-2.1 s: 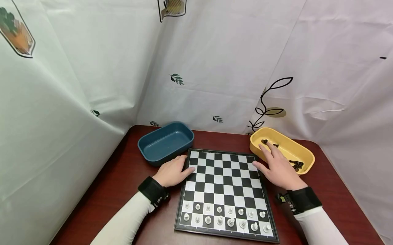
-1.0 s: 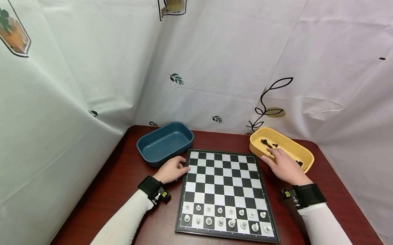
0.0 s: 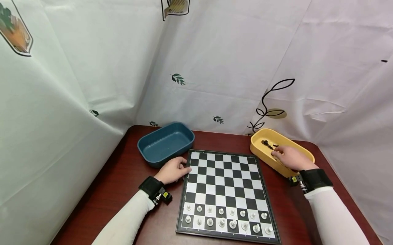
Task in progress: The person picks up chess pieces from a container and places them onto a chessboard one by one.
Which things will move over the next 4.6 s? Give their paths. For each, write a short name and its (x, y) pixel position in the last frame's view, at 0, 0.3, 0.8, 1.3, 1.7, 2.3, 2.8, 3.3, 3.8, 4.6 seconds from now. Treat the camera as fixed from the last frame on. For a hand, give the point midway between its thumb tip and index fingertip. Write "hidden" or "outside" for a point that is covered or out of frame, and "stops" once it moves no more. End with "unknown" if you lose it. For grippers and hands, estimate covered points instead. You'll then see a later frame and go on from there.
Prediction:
yellow plastic container: (282, 152) (282, 152) (282, 152) (282, 152) (282, 152) (279, 154) (279, 156) (280, 158) (282, 159) (284, 160)
right hand: (276, 156) (277, 151) (278, 147) (279, 148) (279, 147) (275, 150) (275, 153) (274, 159) (273, 160) (273, 154)

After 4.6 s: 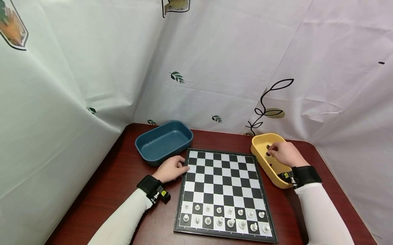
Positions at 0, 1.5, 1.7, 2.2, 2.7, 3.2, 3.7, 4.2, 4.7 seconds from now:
black chess bishop: (268, 154) (236, 150) (228, 151) (215, 155) (209, 155) stops
right hand: (271, 154) (235, 146) (228, 148) (214, 153) (209, 155) (208, 156) (208, 155) (211, 148) (230, 143)

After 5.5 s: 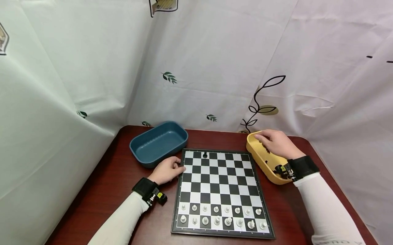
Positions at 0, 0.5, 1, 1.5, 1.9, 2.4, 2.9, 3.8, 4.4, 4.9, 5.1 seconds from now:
tall black chess piece: (268, 150) (268, 150) (268, 150) (268, 148) (269, 148) (270, 148) (271, 147) (268, 142) (262, 143) (250, 145) (246, 146)
right hand: (258, 138) (264, 143) (270, 148) (268, 150) (268, 152) (271, 152) (272, 147) (269, 144) (264, 141) (250, 145) (245, 145)

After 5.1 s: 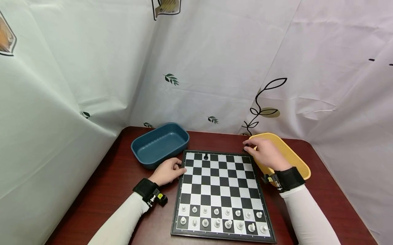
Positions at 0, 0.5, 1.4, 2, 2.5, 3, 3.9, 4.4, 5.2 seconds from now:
tall black chess piece: (247, 148) (237, 150) (227, 155) (222, 156) (217, 156) stops
right hand: (246, 147) (237, 150) (227, 154) (222, 155) (216, 155) (214, 155) (218, 155) (233, 149) (265, 146)

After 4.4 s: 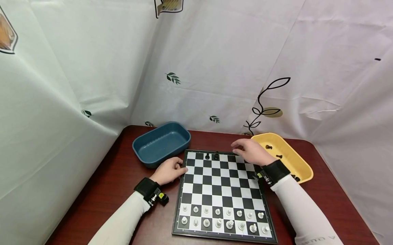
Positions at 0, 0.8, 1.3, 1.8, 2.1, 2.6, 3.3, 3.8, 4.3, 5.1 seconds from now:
black chess pawn: hidden (269, 165) (269, 165) (269, 165) (269, 165) (269, 165) (269, 164) (269, 160) (271, 151) (269, 146)
right hand: (234, 149) (267, 146) (276, 148) (276, 153) (272, 156) (270, 164) (272, 168) (271, 162) (272, 152) (271, 147)

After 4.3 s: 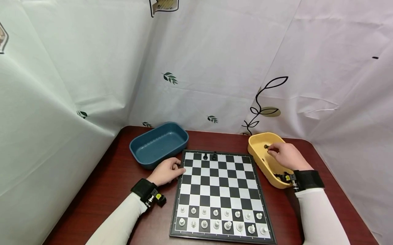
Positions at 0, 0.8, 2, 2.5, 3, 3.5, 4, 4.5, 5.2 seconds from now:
black chess pawn: (269, 150) (267, 146) (231, 149) (217, 155) (206, 158) (198, 162) (190, 163) stops
right hand: (271, 152) (269, 147) (231, 149) (217, 155) (206, 160) (197, 163) (189, 165) stops

